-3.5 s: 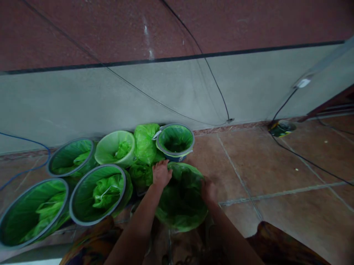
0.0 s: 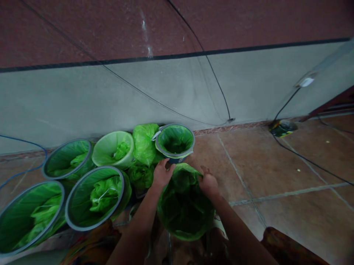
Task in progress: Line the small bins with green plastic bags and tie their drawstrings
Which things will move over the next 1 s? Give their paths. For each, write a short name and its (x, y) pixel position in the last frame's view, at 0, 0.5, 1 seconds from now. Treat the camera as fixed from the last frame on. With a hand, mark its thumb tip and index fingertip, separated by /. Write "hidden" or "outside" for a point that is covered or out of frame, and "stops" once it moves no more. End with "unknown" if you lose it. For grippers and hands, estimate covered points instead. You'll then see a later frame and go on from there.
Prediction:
left hand: (174, 165)/(170, 159) (174, 173)/(175, 170) (173, 174)/(174, 171)
right hand: (200, 175)/(201, 167) (184, 169)/(182, 165) (184, 170)/(184, 165)

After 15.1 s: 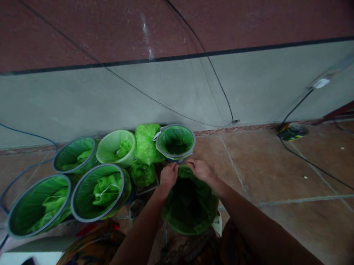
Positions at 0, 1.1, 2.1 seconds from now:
dark bin lined with a green bag: (190, 199) (189, 203) (181, 201)
left hand: (177, 166)/(178, 164) (165, 173)/(164, 169) (159, 166)/(160, 167)
right hand: (189, 164)/(187, 164) (195, 172)/(195, 166) (196, 178)/(196, 177)

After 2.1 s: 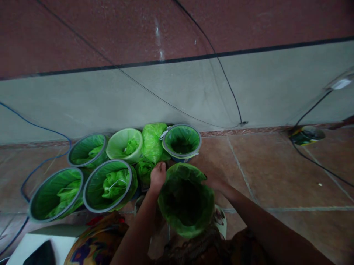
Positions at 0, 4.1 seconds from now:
dark bin lined with a green bag: (186, 199) (214, 144)
left hand: (165, 164)/(166, 165) (119, 181)/(121, 181)
right hand: (201, 178)/(201, 177) (170, 191)/(171, 195)

